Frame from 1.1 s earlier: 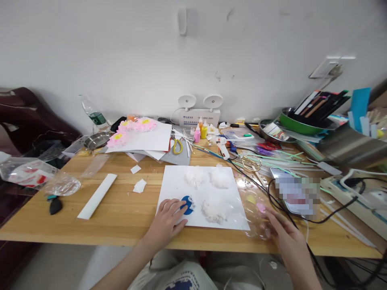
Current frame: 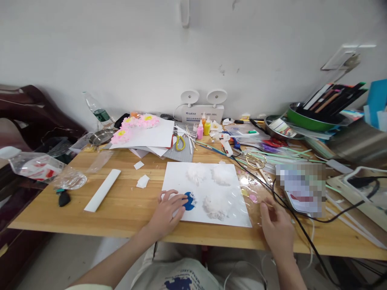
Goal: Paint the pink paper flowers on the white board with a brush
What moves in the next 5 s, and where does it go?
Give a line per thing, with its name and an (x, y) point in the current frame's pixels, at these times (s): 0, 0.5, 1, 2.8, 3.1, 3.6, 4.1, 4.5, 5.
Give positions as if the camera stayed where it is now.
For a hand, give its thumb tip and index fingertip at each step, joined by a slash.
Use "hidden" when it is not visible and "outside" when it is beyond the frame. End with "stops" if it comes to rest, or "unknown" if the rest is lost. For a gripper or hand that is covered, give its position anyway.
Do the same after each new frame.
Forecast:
white board with paper flowers and blue patch: (204, 193) (204, 193) (204, 193) (201, 192) (201, 191) (192, 191) (184, 190) (192, 186) (192, 186)
left hand: (182, 208)/(190, 201) (182, 208)/(188, 202) (186, 202)/(184, 195) (165, 181)/(163, 176) (170, 186)/(167, 174) (165, 201)/(165, 185) (168, 173)/(164, 178) (203, 122)/(204, 117) (211, 121)/(205, 119)
right hand: (263, 204)/(266, 199) (269, 207)/(270, 202) (269, 207)/(269, 202) (263, 206)/(264, 201) (266, 203)/(269, 199) (256, 192)/(257, 188) (260, 191)/(258, 187) (258, 188)/(253, 196) (257, 187)/(250, 195)

